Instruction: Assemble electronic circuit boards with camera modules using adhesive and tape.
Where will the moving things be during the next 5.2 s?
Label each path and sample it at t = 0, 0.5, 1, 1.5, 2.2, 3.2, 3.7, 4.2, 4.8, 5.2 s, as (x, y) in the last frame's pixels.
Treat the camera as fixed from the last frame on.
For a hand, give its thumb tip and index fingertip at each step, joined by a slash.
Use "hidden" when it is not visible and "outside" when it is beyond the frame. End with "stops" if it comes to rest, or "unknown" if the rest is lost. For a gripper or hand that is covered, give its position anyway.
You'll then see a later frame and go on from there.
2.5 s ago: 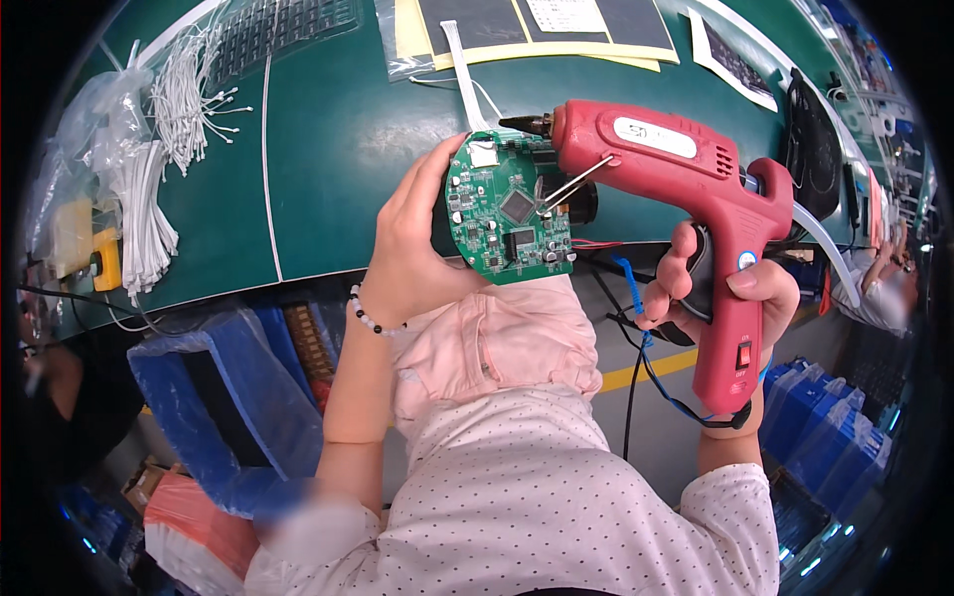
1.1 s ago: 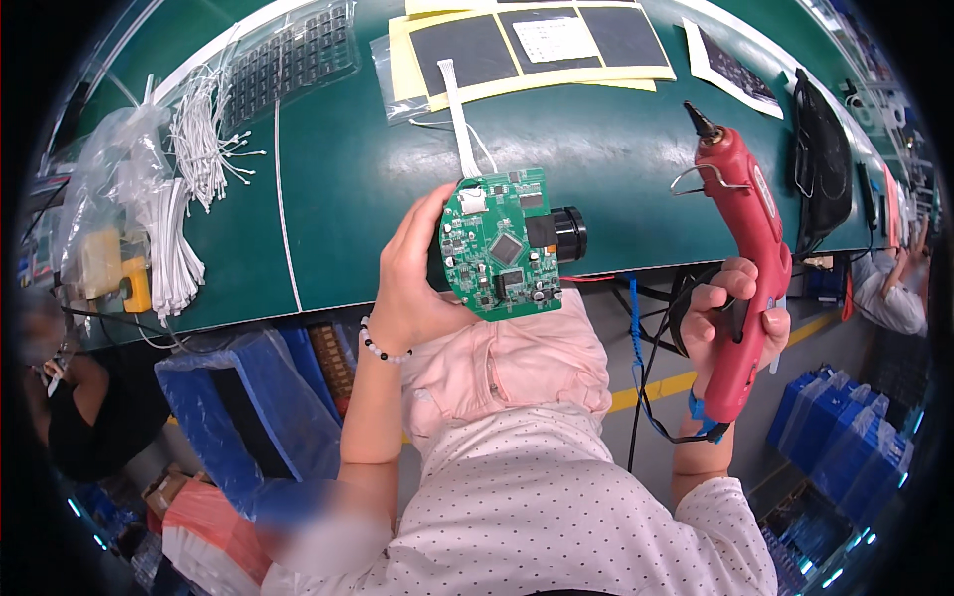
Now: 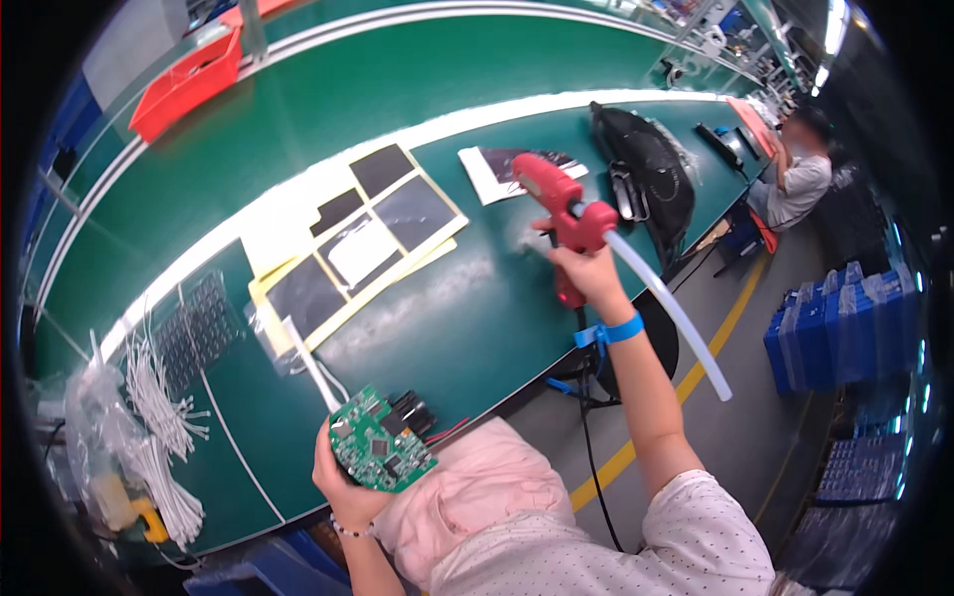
red hot glue gun: (566, 213) (569, 212) (580, 213) (589, 205) (604, 194) (587, 188) (585, 192) (597, 191) (565, 220) (565, 220)
green camera circuit board with white cable: (380, 441) (372, 436) (340, 446) (171, 182) (220, 137) (306, 112) stops
left hand: (401, 456)/(330, 418) (391, 454)/(320, 408) (344, 454)/(291, 434) (172, 196)/(150, 192) (240, 145)/(208, 154) (255, 275)/(197, 215) (253, 378)/(191, 331) (256, 396)/(199, 356) (263, 424)/(202, 395) (251, 543)/(206, 546)
right hand: (552, 255)/(544, 222) (529, 237)/(535, 210) (537, 268)/(554, 228) (591, 263)/(582, 223) (589, 241)/(594, 229) (572, 249)/(600, 210) (575, 241)/(599, 206) (593, 230)/(607, 203) (582, 253)/(619, 217) (563, 309)/(597, 295)

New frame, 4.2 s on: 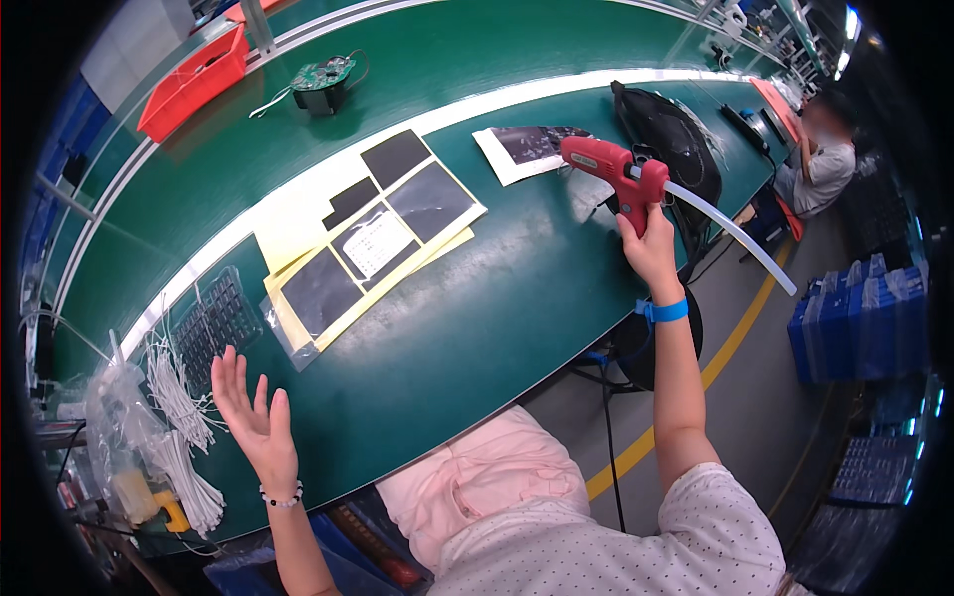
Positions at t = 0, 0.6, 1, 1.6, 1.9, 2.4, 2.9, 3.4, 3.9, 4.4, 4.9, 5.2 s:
red hot glue gun: (626, 179) (592, 210) stops
green camera circuit board: hidden hidden outside (313, 554) (310, 556) outside (281, 428) (284, 440) stops
green camera circuit board: hidden hidden hidden hidden hidden hidden hidden outside outside outside (311, 565) (290, 573)
left hand: (277, 391)/(219, 354) (285, 418)/(224, 392) (272, 532)/(228, 536) (327, 552)/(301, 550) (326, 554)/(299, 558) outside (338, 440)/(247, 398) (304, 532)/(265, 542) (397, 573)/(377, 584) outside (338, 560)/(301, 561) (312, 565)/(287, 575)
right hand: (621, 217)/(636, 189) (610, 241)/(648, 204) (589, 301)/(625, 287) (379, 462)/(333, 460) (383, 461)/(338, 458) (383, 479)/(331, 470) (417, 441)/(403, 409) (437, 444)/(453, 447) (383, 472)/(380, 477) (391, 465)/(380, 465) (393, 452)/(370, 448) (401, 451)/(377, 448)

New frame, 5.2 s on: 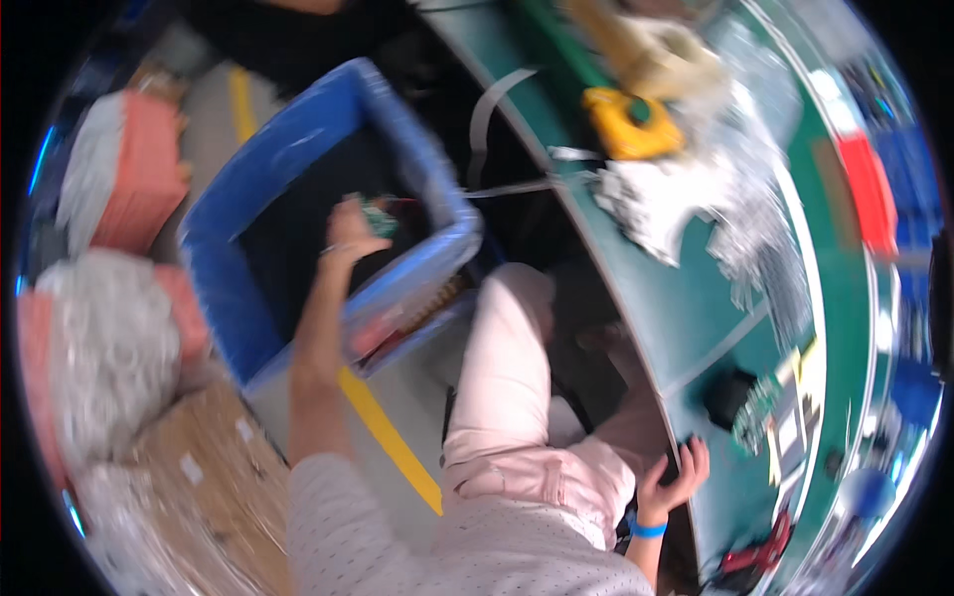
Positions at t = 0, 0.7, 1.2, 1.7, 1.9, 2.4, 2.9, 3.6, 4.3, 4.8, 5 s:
green camera circuit board: (750, 410) (739, 394) (755, 411) stops
green camera circuit board: (376, 219) (731, 330) (721, 334) stops
left hand: (381, 244)/(354, 200) (698, 360)/(729, 257) (532, 310)/(464, 224) (291, 321)/(275, 333) (295, 315)/(282, 328) (313, 315)/(283, 317) (402, 284)/(420, 231) (409, 280)/(432, 236) (422, 262)/(435, 246) (375, 249)/(388, 227) (365, 238)/(376, 201)
right hand: (669, 456)/(685, 445) (709, 405)/(767, 385) (731, 447)/(790, 451) (393, 342)/(363, 298) (399, 332)/(367, 290) (399, 327)/(365, 291) (398, 337)/(364, 295) (395, 341)/(363, 297) (396, 342)/(362, 294) (394, 343)/(362, 292) (388, 339)/(359, 289)

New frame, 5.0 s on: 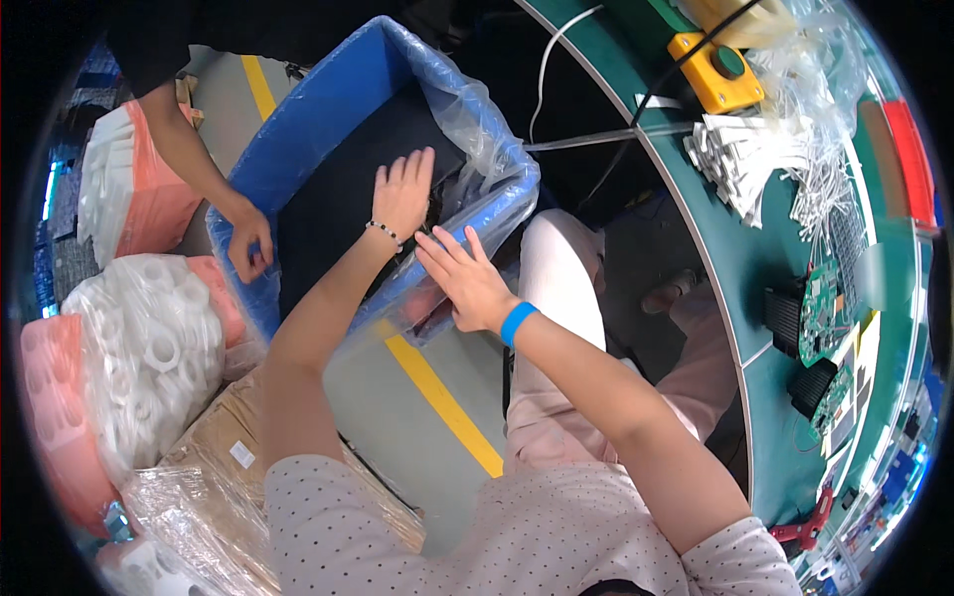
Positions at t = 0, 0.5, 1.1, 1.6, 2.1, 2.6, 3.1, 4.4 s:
black foam sheet: (358, 194) (355, 199) (346, 204) (357, 185) (313, 201) (244, 176) (453, 393) (535, 414)
left hand: (425, 195)/(436, 155) (383, 213)/(386, 183) (388, 214)/(388, 189) (371, 218)/(378, 189) (325, 199)/(333, 174) (188, 322)/(180, 278) (488, 496)/(497, 471) (405, 448)/(411, 427)
right hand: (456, 302)/(423, 250) (461, 306)/(421, 250) (476, 168)/(494, 149) (464, 131)/(484, 117) (469, 154)/(483, 136) (463, 178)/(479, 134) (661, 446)/(590, 407) (714, 419)/(700, 407)

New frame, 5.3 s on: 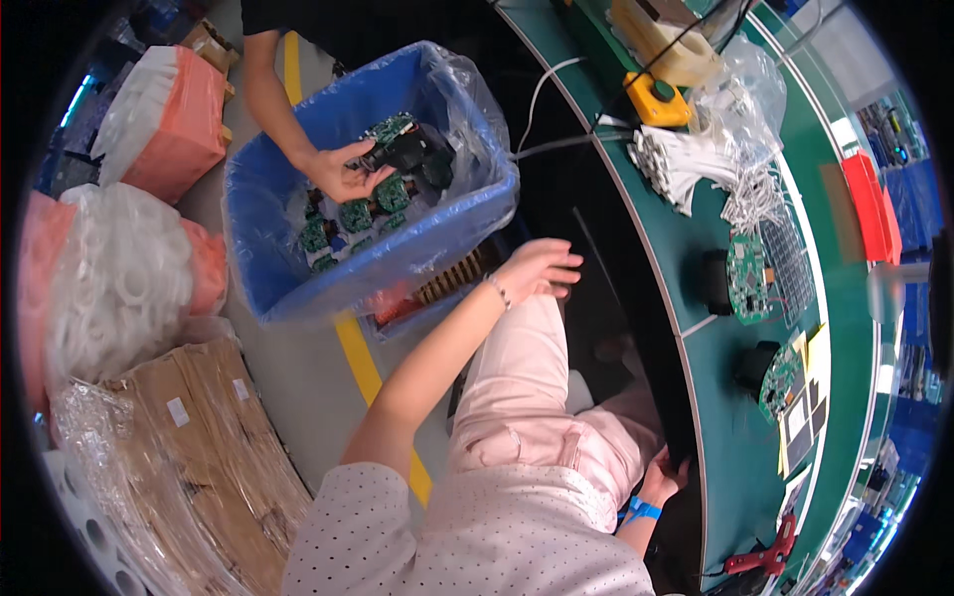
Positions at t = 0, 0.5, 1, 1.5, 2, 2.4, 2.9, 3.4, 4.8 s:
green camera circuit board: (402, 149) (402, 149) (443, 159) (560, 289) (732, 496) (746, 481) (753, 490) stops
left hand: (564, 251)/(569, 247) (469, 168)/(441, 66) (452, 184)/(492, 106) (591, 334)/(641, 311) (701, 539)/(719, 555) (721, 507)/(724, 510) (765, 506)/(798, 504) (413, 279)/(409, 246) (427, 193)/(413, 146)
right hand: (686, 455)/(688, 443) (662, 303)/(660, 284) (612, 210)/(599, 198) (572, 287)/(556, 281) (712, 544)/(713, 501) (709, 531)/(685, 500) (700, 504)/(677, 480) (660, 422)/(638, 406) (584, 354)/(573, 351)

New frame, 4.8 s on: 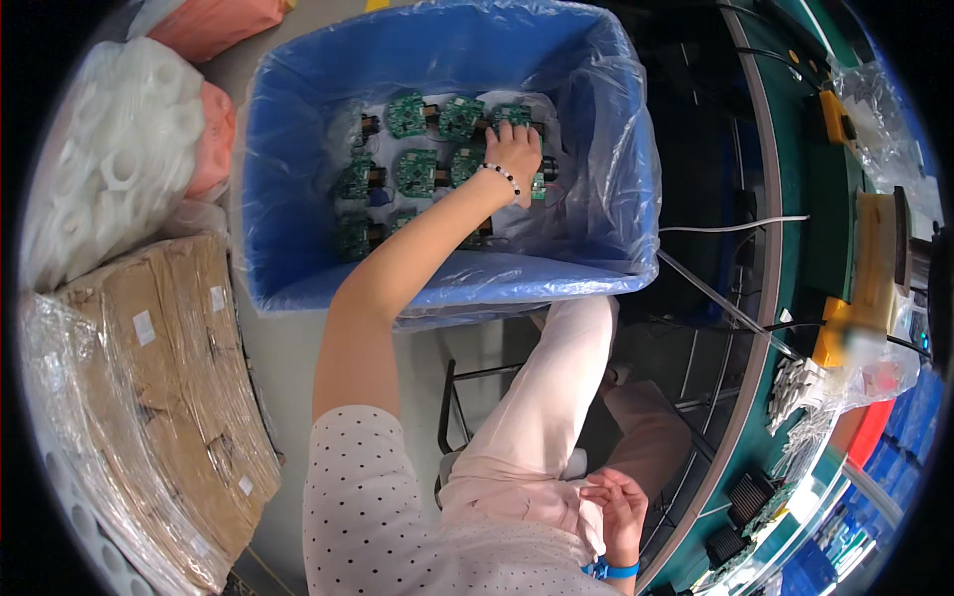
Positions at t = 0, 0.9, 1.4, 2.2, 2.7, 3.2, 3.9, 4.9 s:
green camera circuit board: (529, 176) (625, 476) (656, 473) outside outside outside outside outside
green camera circuit board: (513, 119) (504, 123) (484, 116) outside (714, 593) (707, 590) stops
left hand: (518, 197)/(526, 128) (498, 134)/(503, 93) (480, 141)/(485, 83) outside outside/(737, 580) outside/(737, 576) (553, 401)/(564, 384) (552, 424)/(562, 415)
right hand: (615, 486)/(605, 472) (638, 445)/(599, 431) (659, 453)/(631, 437) outside outside outside outside outside

